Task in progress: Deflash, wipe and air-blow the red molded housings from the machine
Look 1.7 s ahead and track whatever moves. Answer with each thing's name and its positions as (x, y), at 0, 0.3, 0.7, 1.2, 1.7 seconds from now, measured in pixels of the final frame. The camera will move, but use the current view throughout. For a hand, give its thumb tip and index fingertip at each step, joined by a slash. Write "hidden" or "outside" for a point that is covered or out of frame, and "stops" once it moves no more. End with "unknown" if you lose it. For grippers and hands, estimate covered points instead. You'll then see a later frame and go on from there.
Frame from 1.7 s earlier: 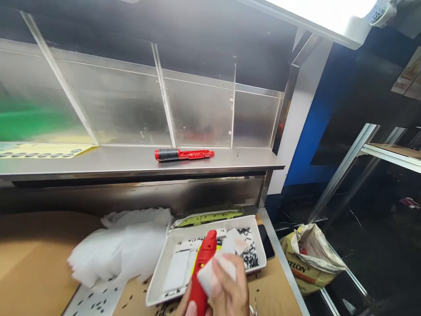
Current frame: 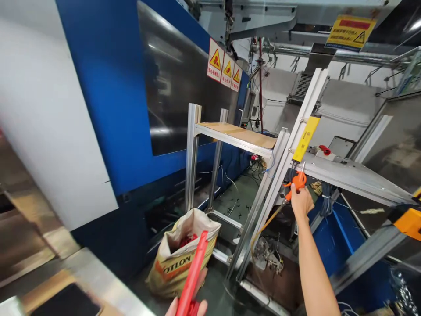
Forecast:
red and black molded housing: hidden hidden (214, 253) (223, 254) (224, 249)
orange air blow gun: (297, 183) (351, 167) (327, 210) (280, 294) (279, 265)
right hand: (292, 185)/(294, 190) (341, 176)/(338, 173) unknown

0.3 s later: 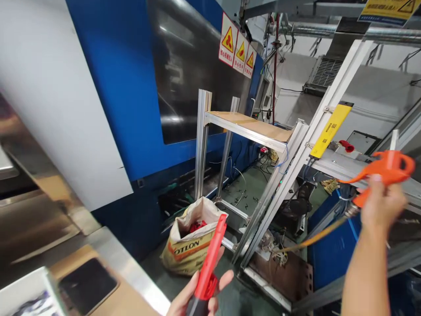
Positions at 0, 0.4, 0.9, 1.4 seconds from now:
red and black molded housing: hidden (221, 245) (230, 248) (231, 243)
orange air blow gun: (387, 169) (352, 218) (290, 304) (290, 271)

